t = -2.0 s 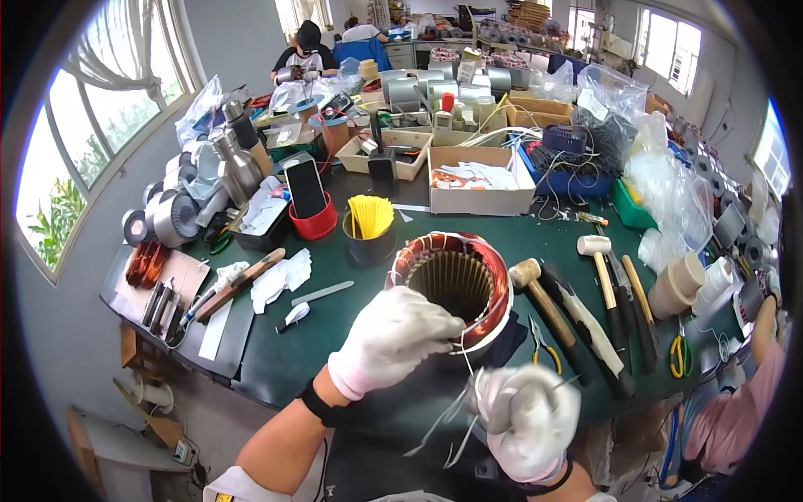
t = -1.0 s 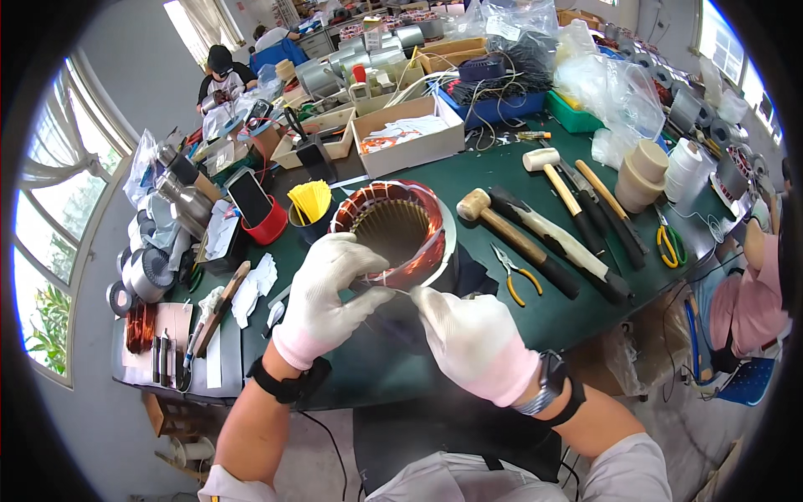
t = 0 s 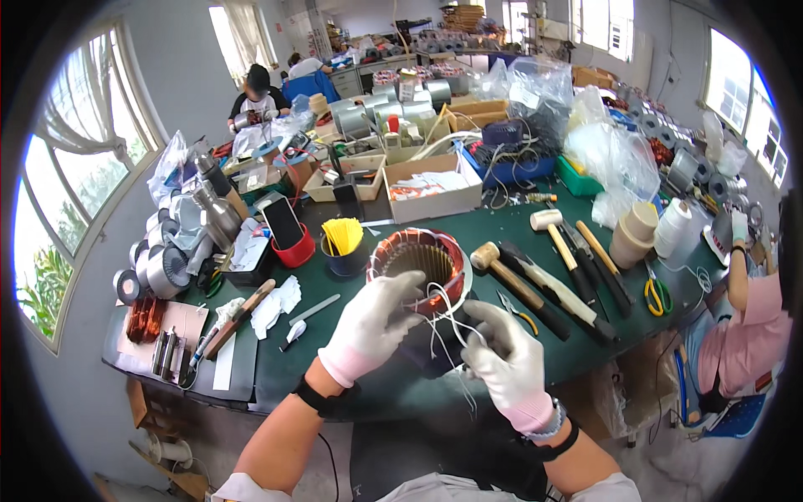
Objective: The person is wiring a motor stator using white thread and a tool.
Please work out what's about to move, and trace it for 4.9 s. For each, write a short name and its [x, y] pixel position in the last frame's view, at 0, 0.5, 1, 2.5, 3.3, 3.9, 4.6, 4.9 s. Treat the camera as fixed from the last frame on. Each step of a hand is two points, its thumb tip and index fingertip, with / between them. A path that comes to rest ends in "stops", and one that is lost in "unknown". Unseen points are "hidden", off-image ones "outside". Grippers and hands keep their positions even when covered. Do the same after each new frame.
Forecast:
white lacing thread: [449, 336] [491, 358] [484, 360] [448, 353] [449, 359] [454, 356] [452, 355] [452, 346]
thin metal lacing needle: [462, 325] hidden hidden hidden hidden [483, 327] [434, 273] [466, 314]
left hand: [414, 320]/[419, 276] [423, 318]/[429, 284] [423, 323]/[431, 295] [428, 330]/[428, 301] [413, 311]/[431, 286] [405, 313]/[418, 276] [407, 318]/[423, 250] [413, 319]/[428, 259]
right hand: [461, 343]/[462, 311] [562, 425]/[557, 418] [575, 398]/[572, 390] [460, 345]/[456, 359] [457, 303]/[441, 279] [494, 340]/[491, 313] [446, 326]/[458, 278] [482, 325]/[476, 319]

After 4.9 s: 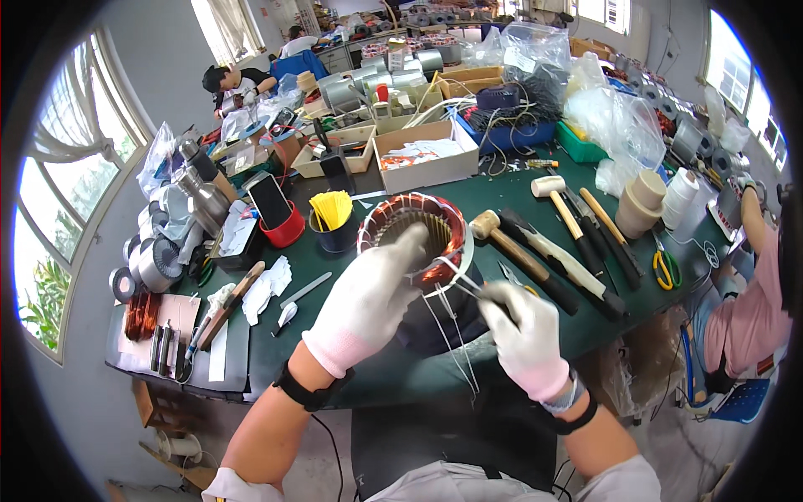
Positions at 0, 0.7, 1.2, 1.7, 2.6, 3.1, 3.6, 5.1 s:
white lacing thread: [452, 326] [471, 324] [499, 358] [496, 352] [496, 350] [488, 328] [465, 337] [448, 341]
thin metal lacing needle: [467, 290] hidden hidden hidden hidden hidden hidden [434, 272]
left hand: [409, 297]/[421, 229] [411, 295]/[418, 254] [416, 296]/[415, 264] [419, 300]/[418, 276] [415, 302]/[438, 271] [417, 299]/[434, 270] [421, 309]/[435, 275] [415, 300]/[423, 249]
right hand: [485, 302]/[478, 296] [562, 401]/[551, 398] [624, 433]/[627, 434] [454, 285]/[445, 250] [460, 297]/[443, 267] [473, 282]/[456, 279] [481, 332]/[472, 349] [454, 306]/[465, 281]

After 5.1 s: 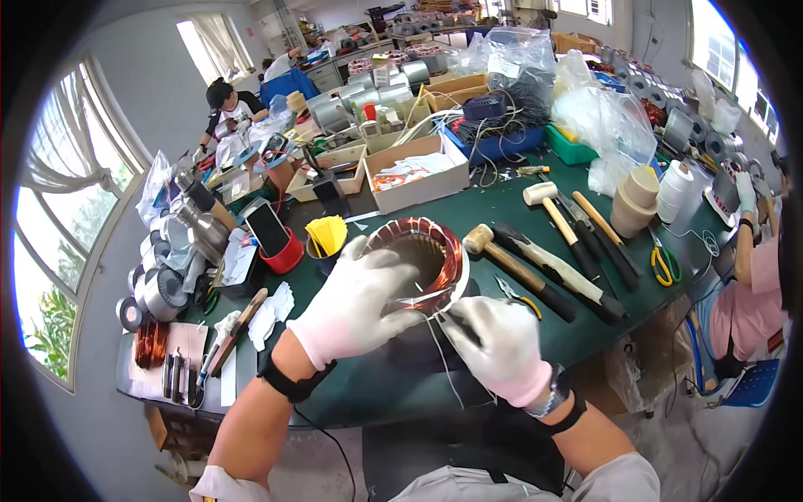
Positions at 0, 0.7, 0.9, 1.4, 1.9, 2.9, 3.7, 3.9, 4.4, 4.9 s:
white lacing thread: [443, 358] [450, 337] [452, 346] [533, 351] [450, 336] [428, 338] [445, 328] [438, 334] [433, 309] [477, 351]
thin metal lacing needle: [424, 294] [470, 330] hidden hidden hidden hidden hidden hidden [451, 333] [439, 283]
left hand: [409, 321]/[414, 271] [414, 315]/[429, 294] [413, 317]/[429, 296] [416, 320]/[433, 293] [413, 323]/[431, 298] [440, 297]/[430, 302] [438, 327]/[435, 295] [426, 318]/[426, 291] [423, 325]/[429, 293] [435, 314]/[428, 256]
right hand: [446, 325]/[455, 301] [458, 348]/[454, 323] [532, 417]/[524, 394] [640, 456]/[640, 457] [461, 375]/[444, 375] [423, 362]/[428, 373] [443, 351]/[443, 364] [420, 401]/[424, 376] [469, 337]/[466, 327] [471, 305]/[472, 275]

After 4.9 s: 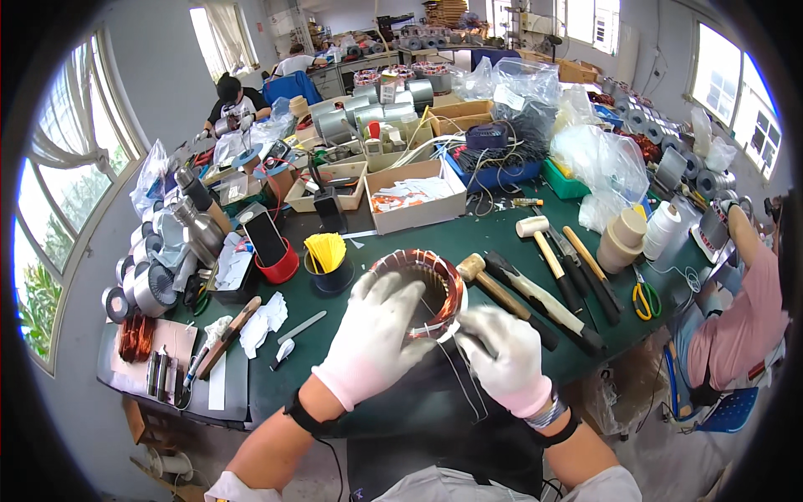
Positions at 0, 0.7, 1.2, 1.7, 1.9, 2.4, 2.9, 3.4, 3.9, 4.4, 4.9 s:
motor stator with copper windings: [415, 301] [404, 303] [405, 307] [421, 331] [422, 330] [428, 341] [443, 350] [440, 344] [406, 320] [409, 305] [406, 306]
white lacing thread: [464, 376] [456, 377] [504, 385] [567, 450] [526, 410] [505, 402] [487, 392] [467, 380] [444, 366] [440, 368] [431, 356]
left hand: [426, 340]/[422, 287] [423, 347]/[431, 331] [432, 355]/[440, 340] [439, 386]/[450, 357] [440, 382]/[451, 359] [441, 383]/[449, 360] [441, 409]/[452, 379] [434, 396]/[441, 371] [426, 367]/[430, 348] [422, 366]/[426, 343] [422, 357]/[423, 328]
right hand: [460, 335]/[464, 309] [452, 362]/[449, 343] [566, 385]/[553, 374] [646, 425]/[646, 424] [557, 386]/[550, 370] [565, 242]/[566, 240] [455, 307]/[447, 316] [449, 271]/[437, 281] [482, 375]/[462, 375] [464, 384]/[458, 391] [429, 387]/[429, 397]

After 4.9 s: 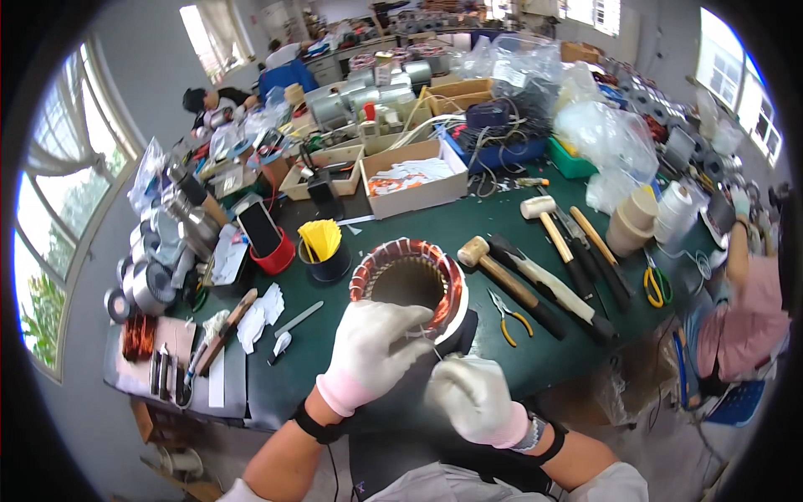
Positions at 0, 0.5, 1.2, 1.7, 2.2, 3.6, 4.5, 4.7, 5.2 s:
white lacing thread: [434, 349] [445, 377] [453, 392] [447, 355] [458, 396] [399, 386] [418, 401] [412, 388] [421, 397]
thin metal lacing needle: hidden [467, 350] [425, 293] [465, 331] hidden hidden hidden [433, 343] [414, 317]
left hand: [425, 349]/[426, 318] [402, 344]/[407, 319] [414, 330]/[406, 259] [418, 336]/[418, 283] [426, 332]/[425, 302] [419, 340]/[421, 319] [399, 336]/[403, 317] [401, 335]/[403, 317] [408, 336]/[417, 287]
right hand: [432, 383]/[432, 393] [479, 368]/[479, 345] [453, 345]/[461, 314] [476, 357]/[471, 354] [505, 427]/[503, 401] [471, 354]/[452, 374] [507, 366]/[503, 343] [446, 365]/[445, 356] [435, 356]/[442, 339]

